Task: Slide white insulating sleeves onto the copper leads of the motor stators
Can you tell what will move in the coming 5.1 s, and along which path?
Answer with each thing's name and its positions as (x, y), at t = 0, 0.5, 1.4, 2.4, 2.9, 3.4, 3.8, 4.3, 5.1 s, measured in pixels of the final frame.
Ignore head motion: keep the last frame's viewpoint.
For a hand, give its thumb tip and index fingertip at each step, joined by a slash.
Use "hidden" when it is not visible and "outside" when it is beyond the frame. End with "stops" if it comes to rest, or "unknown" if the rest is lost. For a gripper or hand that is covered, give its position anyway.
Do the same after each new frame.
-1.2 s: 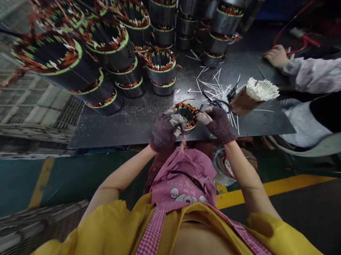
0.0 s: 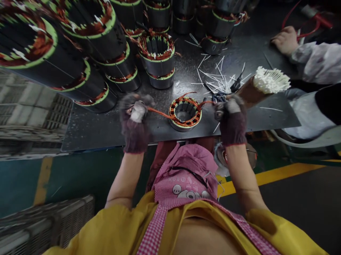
motor stator with copper leads: (185, 114) (188, 115) (180, 106) stops
white insulating sleeve: hidden hidden hidden hidden (198, 131) (194, 122) (193, 119) hidden hidden

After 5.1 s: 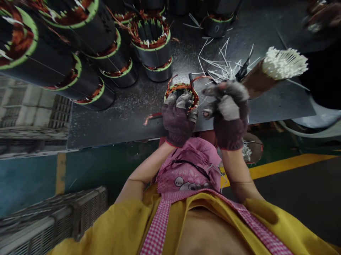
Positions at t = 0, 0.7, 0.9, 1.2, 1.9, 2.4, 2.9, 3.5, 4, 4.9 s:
white insulating sleeve: hidden hidden hidden hidden (234, 111) (197, 122) (198, 112) (197, 121) (193, 116) (191, 114)
left hand: (195, 109)/(187, 98) (187, 121)/(184, 114) (186, 118)/(183, 113) (185, 117)/(184, 112) (184, 117)/(183, 109) (186, 116)/(180, 111) (185, 117)/(183, 107) (187, 112)/(182, 112) (184, 113)/(181, 103) (187, 109)/(187, 110)
right hand: (219, 99)/(214, 92) (202, 111)/(198, 109) (240, 100)/(239, 97) (278, 80)/(278, 79) (234, 114)/(232, 111) (205, 147)/(203, 147) (198, 137)/(196, 137) (203, 145)/(202, 144) (191, 118)/(189, 119) (192, 116)/(191, 119)

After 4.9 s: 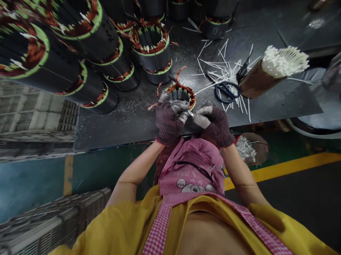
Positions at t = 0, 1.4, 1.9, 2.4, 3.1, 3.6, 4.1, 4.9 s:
white insulating sleeve: (207, 87) (207, 87) (215, 91) (201, 83) (183, 77) stops
white insulating sleeve: (191, 113) (190, 94) hidden hidden (188, 83) stops
white insulating sleeve: hidden hidden hidden hidden hidden hidden (199, 124) (198, 113)
right hand: (192, 116)/(192, 119) (186, 103)/(187, 115) (207, 100)/(204, 98) (212, 97)/(207, 96) (279, 77)/(277, 76) (269, 98)/(270, 97) (208, 146)/(209, 145) (198, 115)/(197, 115)

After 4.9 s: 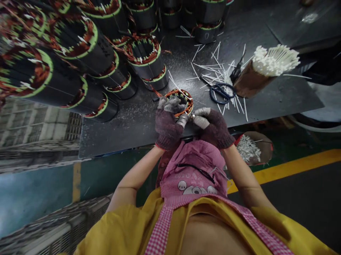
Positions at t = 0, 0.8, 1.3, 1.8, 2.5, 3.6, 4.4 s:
white insulating sleeve: (192, 116) (189, 112) (204, 118) (212, 106) hidden hidden hidden
blue-handled scissors: (220, 91) (220, 91) (220, 91) (220, 91) (217, 91) (234, 101) (216, 97)
left hand: (184, 113)/(181, 104) (185, 114)/(185, 114) (188, 117)/(186, 112) (187, 115)/(185, 108) (188, 106)/(185, 104) (184, 116)/(185, 110) (169, 114)/(172, 113)
right hand: (192, 119)/(191, 118) (187, 115)/(187, 115) (191, 118)/(190, 114) (189, 105)/(184, 110) (218, 95)/(221, 93) (229, 106)/(237, 101) (215, 103)/(221, 95)

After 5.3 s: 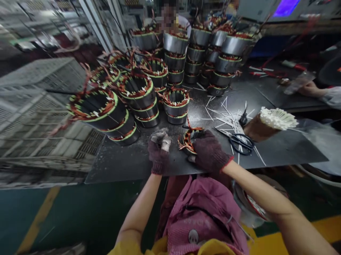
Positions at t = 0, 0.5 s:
motor stator with copper leads: (194, 142) (199, 110)
right hand: (189, 159)/(194, 153) (190, 119)/(195, 122)

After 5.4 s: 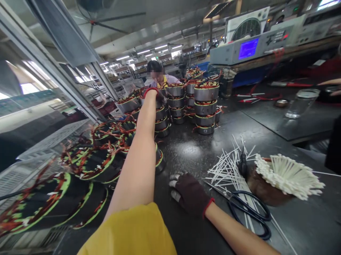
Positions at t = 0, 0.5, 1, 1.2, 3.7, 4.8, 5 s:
stack of motor stators: hidden hidden (176, 137) (185, 146) (192, 149) stops
right hand: (172, 194)/(168, 187) (171, 193)/(169, 186) (173, 193)/(169, 186) (172, 194)/(169, 187) outside/(187, 242) (296, 210)/(284, 197) (304, 190)/(299, 187)

